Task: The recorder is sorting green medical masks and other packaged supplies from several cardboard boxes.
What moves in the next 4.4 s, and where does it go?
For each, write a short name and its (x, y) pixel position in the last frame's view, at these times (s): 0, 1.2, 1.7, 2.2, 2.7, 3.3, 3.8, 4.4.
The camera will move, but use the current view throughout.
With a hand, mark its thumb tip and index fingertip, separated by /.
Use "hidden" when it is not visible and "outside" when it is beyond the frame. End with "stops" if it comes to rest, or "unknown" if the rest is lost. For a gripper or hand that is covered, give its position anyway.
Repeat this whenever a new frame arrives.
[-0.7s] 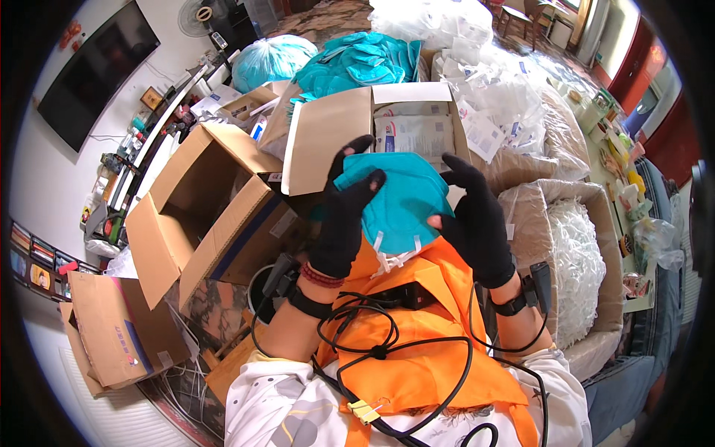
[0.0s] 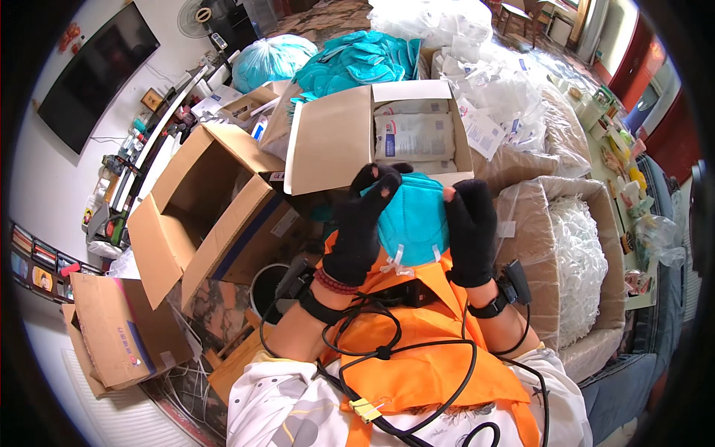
stack of teal masks with white straps: (411, 218) (450, 186) (485, 156) (485, 149) (469, 158) (519, 137) (512, 137) (530, 152)
left hand: (390, 187)/(400, 178) (434, 214)/(438, 168) (386, 188)/(384, 192) (419, 213)/(430, 183) (427, 175)/(427, 158) (368, 180)/(375, 182) (409, 193)/(421, 192) (424, 233)/(434, 237)
right hand: (447, 195)/(453, 195) (454, 190)/(463, 184) (496, 151)/(498, 150) (493, 150)/(492, 145) (476, 159)/(476, 156) (528, 133)/(531, 141) (520, 134)/(523, 141) (543, 149)/(536, 145)

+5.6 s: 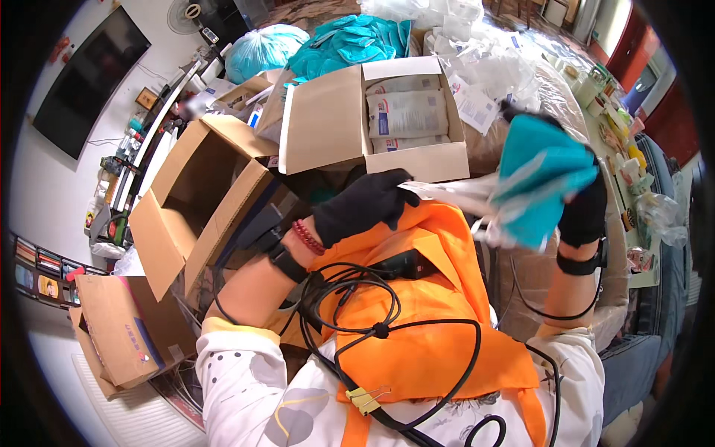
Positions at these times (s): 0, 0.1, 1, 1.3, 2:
stack of teal masks with white straps: (538, 179) (496, 255) (478, 335) (585, 210) (473, 126)
left hand: (404, 199)/(414, 198) (415, 186)/(420, 180) (401, 338)/(409, 329) (263, 250)/(267, 249) (263, 264)/(261, 257)
right hand: (560, 180)/(545, 146) (530, 281)/(496, 236) (465, 341)/(454, 331) (599, 199)/(579, 198) (487, 108)/(472, 94)

